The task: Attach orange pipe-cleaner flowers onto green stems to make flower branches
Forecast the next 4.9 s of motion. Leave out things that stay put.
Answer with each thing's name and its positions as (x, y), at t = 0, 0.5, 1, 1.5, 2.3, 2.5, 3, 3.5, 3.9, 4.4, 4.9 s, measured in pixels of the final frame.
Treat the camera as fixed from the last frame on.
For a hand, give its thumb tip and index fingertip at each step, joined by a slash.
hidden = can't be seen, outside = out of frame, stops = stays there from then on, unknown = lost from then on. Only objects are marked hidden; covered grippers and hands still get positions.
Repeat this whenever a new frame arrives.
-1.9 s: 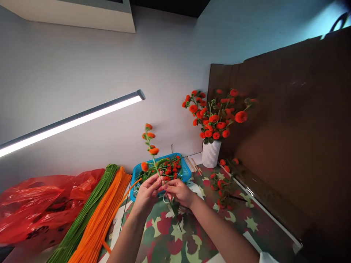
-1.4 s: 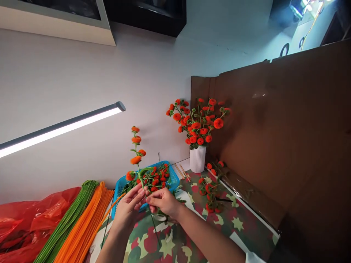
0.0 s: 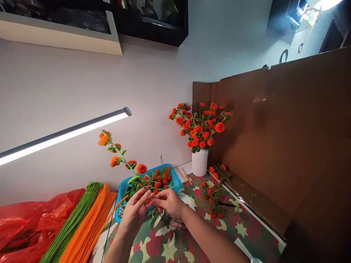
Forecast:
orange pipe-cleaner flower branch: (133, 173) (139, 179) (141, 172) (127, 179) (128, 171) (139, 171) (130, 172) (135, 168) (141, 166) (142, 163) (134, 161)
roll of green floral tape: (159, 220) (150, 229) (158, 221) (150, 220) (164, 221) (162, 221) (156, 222) (159, 221) hidden hidden hidden
left hand: (150, 194)/(147, 189) (148, 194)/(146, 186) (150, 194)/(147, 186) (147, 189)/(147, 188) (143, 189)/(144, 185) (149, 192)/(145, 189) (145, 193)/(144, 185) (147, 195)/(142, 186) (150, 195)/(148, 190) stops
right hand: (149, 202)/(151, 209) (150, 209)/(148, 215) (147, 210)/(146, 216) (144, 211)/(147, 216) (146, 208)/(147, 214) (145, 205)/(148, 213) (149, 208)/(148, 213) (148, 208)/(146, 215) (147, 206)/(150, 213) (148, 205)/(151, 211) (149, 205)/(152, 210)

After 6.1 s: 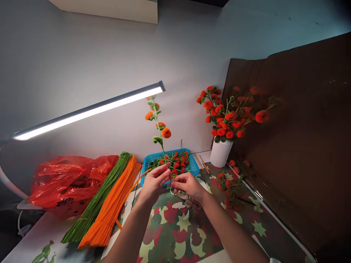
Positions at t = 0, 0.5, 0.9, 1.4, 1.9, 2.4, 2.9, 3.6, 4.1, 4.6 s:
orange pipe-cleaner flower branch: (161, 139) (159, 138) (158, 137) (155, 137) (150, 138) (148, 139) (161, 136) (136, 143) (171, 135) (163, 133)
left hand: (171, 171)/(169, 166) (171, 171)/(167, 162) (170, 171)/(168, 162) (170, 170)/(167, 161) (167, 169)/(163, 161) (168, 171)/(166, 161) (169, 173)/(169, 162) (164, 169)/(160, 164) (170, 173)/(167, 164) (169, 172)/(168, 165)
right hand: (170, 184)/(171, 190) (170, 186)/(170, 191) (170, 185)/(171, 190) (171, 186)/(170, 192) (172, 188)/(170, 194) (173, 185)/(169, 192) (170, 191)/(168, 199) (175, 187)/(170, 194) (166, 195)/(166, 206) (167, 199)/(169, 205)

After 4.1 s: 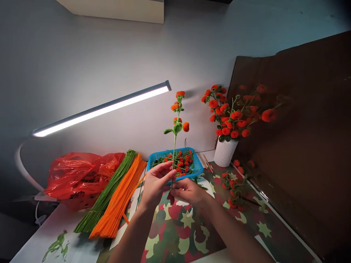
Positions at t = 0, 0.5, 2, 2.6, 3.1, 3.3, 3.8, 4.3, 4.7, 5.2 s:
orange pipe-cleaner flower branch: (175, 133) (168, 131) (158, 135) (155, 136) (168, 133) (163, 132) (168, 128) (168, 133) (167, 131) (175, 134)
left hand: (174, 170)/(171, 162) (174, 169)/(173, 163) (166, 163)/(167, 161) (167, 165)/(165, 158) (169, 166)/(170, 162) (169, 165)/(169, 161) (170, 167)/(167, 165) (172, 167)/(172, 164) (169, 166)/(170, 166) (175, 168)/(175, 169)
right hand: (171, 191)/(171, 202) (172, 196)/(174, 201) (170, 191)/(171, 198) (170, 196)/(170, 200) (168, 198)/(170, 204) (168, 197)/(172, 204) (168, 198)/(170, 202) (174, 200)/(171, 206) (173, 197)/(173, 208) (175, 192)/(177, 202)

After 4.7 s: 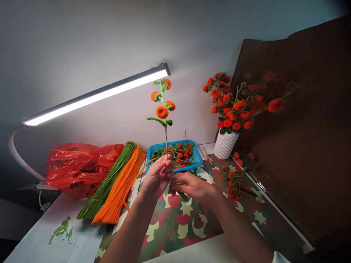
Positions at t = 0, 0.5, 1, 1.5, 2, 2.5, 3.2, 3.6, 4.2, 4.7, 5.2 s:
orange pipe-cleaner flower branch: (166, 122) (174, 125) (179, 123) (168, 138) (175, 191) (164, 248) (159, 247) (156, 240) (159, 253) (148, 232) (150, 200)
orange pipe-cleaner flower branch: (249, 167) (249, 167) (249, 167) (249, 167) (249, 167) (249, 167) (249, 167) (255, 169) (272, 167) (237, 165) (190, 159)
left hand: (168, 158)/(169, 158) (175, 159)/(174, 160) (176, 162)/(176, 162) (167, 182)/(166, 178) outside/(174, 252) outside/(169, 261) outside/(165, 251) outside/(163, 249) outside outside/(156, 246) (161, 235)/(160, 214)
right hand: (172, 187)/(172, 198) (175, 183)/(176, 192) (163, 204)/(168, 197) (180, 211)/(179, 211) outside outside outside (269, 191)/(271, 188) (297, 204)/(288, 206) (230, 243)/(220, 227) (189, 218)/(183, 211)

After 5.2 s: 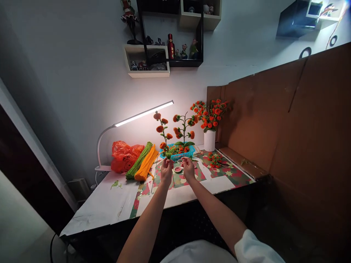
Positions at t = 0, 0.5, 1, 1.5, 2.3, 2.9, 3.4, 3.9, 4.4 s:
orange pipe-cleaner flower branch: (167, 149) (169, 149) (169, 149) (170, 150) (159, 148) (161, 165) (173, 161) (172, 166) (176, 167)
orange pipe-cleaner flower branch: (184, 139) (177, 140) (177, 140) (178, 140) (201, 135) (242, 158) (232, 154) stops
left hand: (172, 160)/(171, 159) (174, 162)/(174, 160) (175, 164)/(176, 161) (176, 166)/(176, 161) (167, 169)/(167, 163) (163, 184)/(164, 183) (171, 185)/(175, 186) (172, 189)/(176, 191) (174, 191)/(177, 194)
right hand: (184, 159)/(181, 160) (178, 160)/(176, 160) (178, 164)/(176, 162) (178, 165)/(176, 163) (213, 160)/(209, 158) (249, 164)/(249, 164) (205, 151)/(203, 147) (177, 162)/(176, 155) (191, 147)/(191, 139)

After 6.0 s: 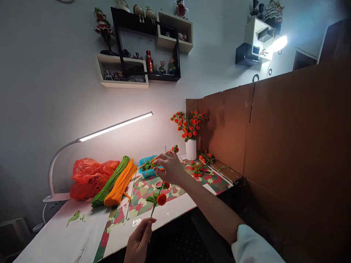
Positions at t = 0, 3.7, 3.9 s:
orange pipe-cleaner flower branch: (158, 194) (138, 197) (125, 209)
left hand: (152, 224)/(154, 221) (142, 217)/(147, 223) (117, 233)/(123, 242)

